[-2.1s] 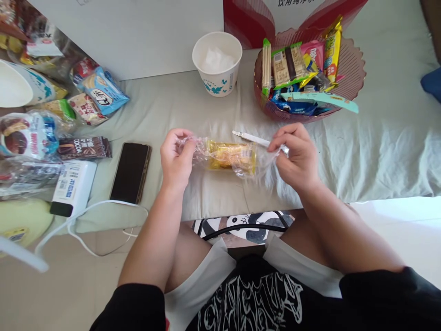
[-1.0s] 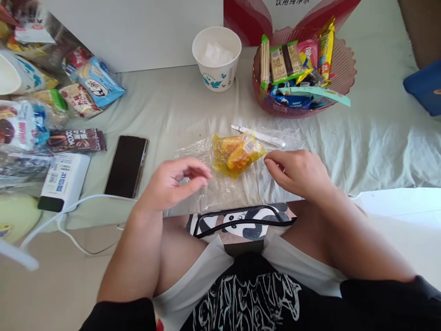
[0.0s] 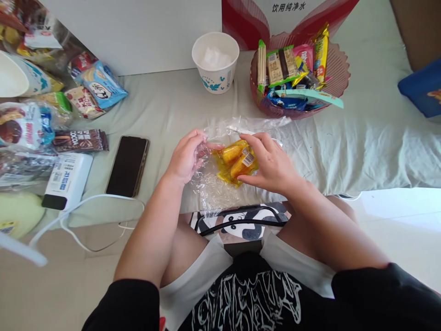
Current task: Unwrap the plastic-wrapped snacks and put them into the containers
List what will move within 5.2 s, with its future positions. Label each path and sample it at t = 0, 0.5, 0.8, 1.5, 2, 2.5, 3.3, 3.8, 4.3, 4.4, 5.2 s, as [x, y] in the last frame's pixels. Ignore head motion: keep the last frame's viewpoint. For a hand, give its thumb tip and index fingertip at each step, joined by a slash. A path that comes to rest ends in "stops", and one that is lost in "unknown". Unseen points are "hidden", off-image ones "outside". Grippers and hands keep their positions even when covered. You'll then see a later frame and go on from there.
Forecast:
yellow snack packets: [236, 161] [240, 167] [255, 191] [329, 42] [309, 55] [311, 57] [315, 59] stops
clear plastic wrap: [227, 167] [219, 169] [219, 160] [222, 168] [216, 145] [211, 143] [223, 170] [223, 160] [217, 150] [213, 145] [215, 162]
left hand: [206, 137]/[204, 144] [188, 128]/[187, 136] [188, 126]/[190, 135] [194, 130]/[194, 136] [193, 129]/[195, 136] [196, 128]/[197, 136] [203, 139]/[201, 150] [191, 137]/[188, 128] [214, 172]/[210, 165] [219, 186]/[219, 178] [176, 187]/[171, 190]
right hand: [238, 175]/[238, 141] [241, 178]/[243, 163] [267, 220]/[271, 180] [319, 28]/[356, 43] [300, 52]/[322, 36] unknown

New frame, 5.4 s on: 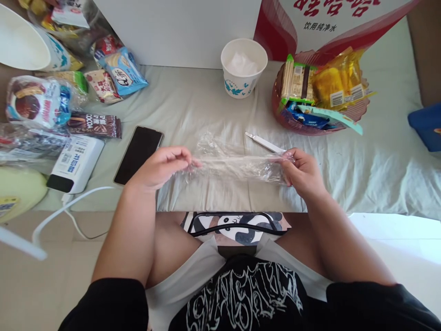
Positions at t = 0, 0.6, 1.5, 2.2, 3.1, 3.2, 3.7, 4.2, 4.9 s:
clear plastic wrap: [233, 165] [237, 166] [241, 172] [240, 174] [237, 186] [237, 185] [252, 150] [251, 159] [254, 176]
left hand: [193, 164]/[188, 166] [202, 167]/[199, 173] [202, 156]/[198, 164] [202, 159]/[196, 166] [227, 167]/[232, 154] [227, 166]/[232, 152] [233, 138]/[242, 143] [246, 158]/[245, 155] [238, 153]/[230, 157]
right hand: [273, 158]/[283, 163] [278, 157]/[284, 149] [284, 165]/[286, 155] [289, 173]/[286, 161] [245, 190]/[241, 159] [246, 187]/[242, 170] [261, 154]/[265, 160] [261, 147]/[266, 150] [275, 158]/[278, 161]

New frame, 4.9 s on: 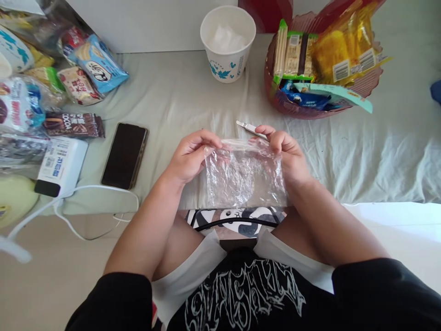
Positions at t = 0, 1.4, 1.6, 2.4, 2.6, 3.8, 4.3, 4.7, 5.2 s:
clear plastic wrap: [244, 171] [244, 153] [248, 160] [245, 144] [246, 158] [209, 34] hidden hidden hidden
blue snack packets: [101, 67] [101, 67] [101, 67] [101, 67] [101, 67] [101, 67] [101, 67] [101, 67] [133, 55]
clear plastic wrap: [101, 67] [101, 67] [101, 67] [101, 67] [101, 67] [101, 67] [101, 67] [101, 67] [128, 56]
left hand: [223, 146]/[216, 150] [227, 154]/[228, 151] [220, 146]/[218, 150] [231, 149]/[224, 137] [247, 168]/[245, 145] [202, 142]/[203, 139] [193, 142]/[195, 142] [197, 147]/[190, 154] [197, 149]/[199, 152]
right hand: [265, 148]/[272, 152] [251, 151]/[248, 151] [276, 146]/[262, 151] [256, 152]/[262, 154] [242, 168]/[249, 171] [217, 46]/[221, 50] unknown

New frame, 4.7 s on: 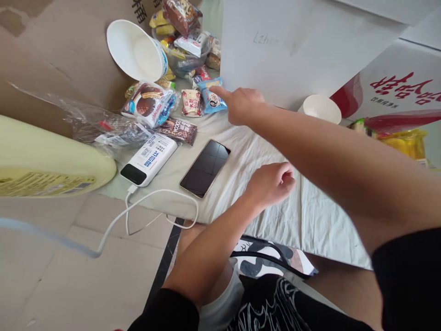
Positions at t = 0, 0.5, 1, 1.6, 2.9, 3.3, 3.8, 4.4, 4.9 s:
blue snack packets: [212, 96] [266, 103] [326, 179] [327, 192] [299, 160] [304, 165] [286, 146] [308, 176] [308, 183]
clear plastic wrap: [212, 96] [262, 102] [323, 174] [327, 193] [299, 161] [303, 164] [281, 143] [299, 168] [301, 179]
white utility knife: [325, 183] [325, 183] [325, 183] [325, 183] [342, 184] [327, 184] [339, 178] [343, 182] [355, 188]
left hand: [290, 179]/[285, 184] [287, 181]/[289, 184] [341, 190]/[315, 178] [329, 205]/[320, 171] [305, 177]/[293, 154] [303, 180]/[299, 160] [292, 154]/[272, 140] [307, 170]/[287, 154] [267, 159]/[268, 149]

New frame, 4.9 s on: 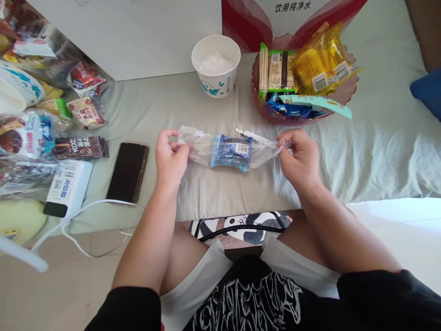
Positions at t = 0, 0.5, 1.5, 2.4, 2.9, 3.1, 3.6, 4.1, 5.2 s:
blue snack packets: [232, 153] [234, 154] [234, 166] [232, 169] [242, 172] [260, 160] [316, 39] [276, 63] [285, 63]
clear plastic wrap: [227, 150] [225, 154] [227, 181] [222, 192] [220, 185] [228, 186] [234, 184] [219, 176] [205, 179]
left hand: [186, 144]/[180, 134] [199, 154]/[199, 153] [217, 180]/[204, 170] [214, 164]/[212, 163] [198, 153]/[193, 159] [193, 154]/[190, 158] [200, 150]/[195, 156] [199, 154]/[194, 159] [168, 141]/[172, 144]
right hand: [282, 148]/[276, 148] [263, 161]/[258, 158] [262, 176]/[258, 174] [237, 181]/[236, 153] [234, 183]/[228, 161] [255, 175]/[250, 148] [302, 28]/[318, 7] [270, 72]/[281, 48] [264, 177]/[246, 166]

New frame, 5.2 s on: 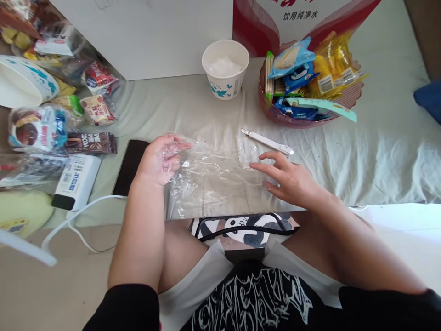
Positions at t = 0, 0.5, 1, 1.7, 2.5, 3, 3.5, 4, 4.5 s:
clear plastic wrap: [210, 177] [207, 187] [230, 172] [234, 183] [241, 162] [233, 163] [235, 165] [240, 162] [232, 162]
left hand: [177, 139]/[180, 142] [176, 156]/[185, 159] [201, 188]/[203, 168] [160, 150]/[164, 145] [206, 182]/[209, 193] [198, 162]/[198, 170] [203, 146]/[203, 148] [201, 145]/[201, 148] [196, 135]/[198, 141]
right hand: [268, 177]/[251, 165] [236, 224]/[245, 228] [266, 163]/[270, 172] [265, 167]/[276, 173] [268, 150]/[275, 169] [267, 156]/[260, 163] [275, 164]/[271, 149] [281, 152]/[280, 156] [262, 157]/[263, 159]

